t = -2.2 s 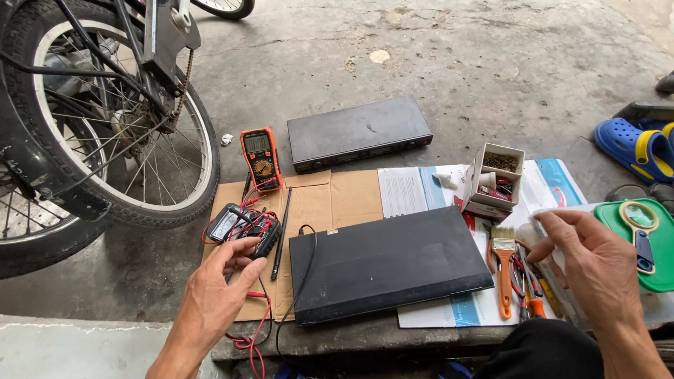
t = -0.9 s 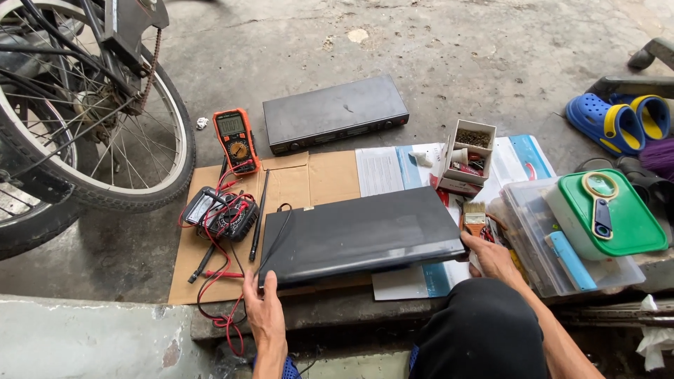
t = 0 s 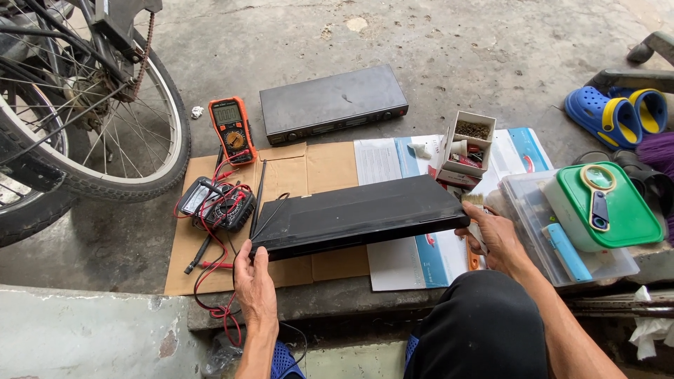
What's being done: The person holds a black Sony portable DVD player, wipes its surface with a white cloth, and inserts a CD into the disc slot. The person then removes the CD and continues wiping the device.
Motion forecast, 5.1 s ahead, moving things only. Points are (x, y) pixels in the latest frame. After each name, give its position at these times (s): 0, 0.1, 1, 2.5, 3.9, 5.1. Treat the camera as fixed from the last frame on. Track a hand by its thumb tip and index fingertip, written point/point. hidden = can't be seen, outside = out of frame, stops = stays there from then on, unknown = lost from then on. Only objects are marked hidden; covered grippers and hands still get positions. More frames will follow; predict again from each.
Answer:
black Sony DVD player: (358, 216) (359, 216) (359, 218) (248, 131) (222, 118) (200, 120)
white cloth: (476, 236) (476, 236) (475, 240) (400, 151) (383, 150) (373, 162)
left hand: (259, 250)/(248, 242) (259, 250)/(248, 242) (268, 238)/(270, 240) (71, 195)/(91, 185) (183, 151)/(187, 147) (159, 140)/(168, 146)
right hand: (466, 202)/(465, 212) (465, 202)/(465, 212) (462, 211)/(458, 226) (392, 96)/(397, 127) (390, 72)/(380, 115) (352, 129)/(355, 93)

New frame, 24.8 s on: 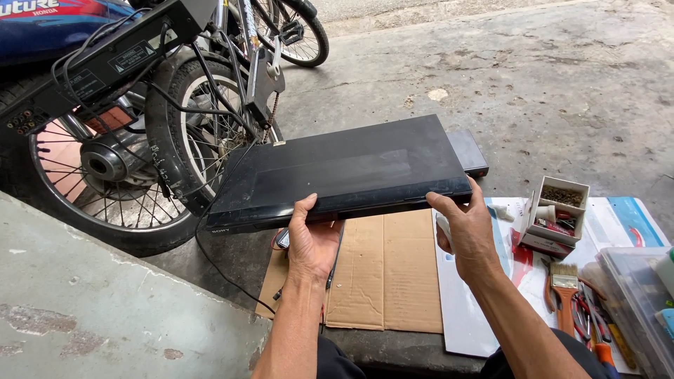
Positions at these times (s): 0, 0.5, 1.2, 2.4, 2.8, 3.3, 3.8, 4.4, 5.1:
black Sony DVD player: (341, 173) (348, 172) (345, 172) (342, 173) (341, 172) (346, 172) (354, 171) stops
white cloth: (443, 225) (447, 223) (451, 221) (454, 225) (454, 225) (452, 223) (457, 223) stops
left hand: (317, 193)/(316, 189) (323, 192)/(320, 188) (326, 193)/(322, 189) (324, 194)/(318, 190) (322, 193)/(317, 188) (327, 192)/(321, 187) (337, 189)/(330, 185) stops
right hand: (429, 192)/(461, 173) (438, 192)/(465, 177) (442, 196)/(466, 181) (443, 203)/(456, 188) (443, 197)/(453, 182) (439, 197)/(456, 187) (442, 196)/(453, 196) (452, 201)/(457, 196) (452, 197)/(447, 195)

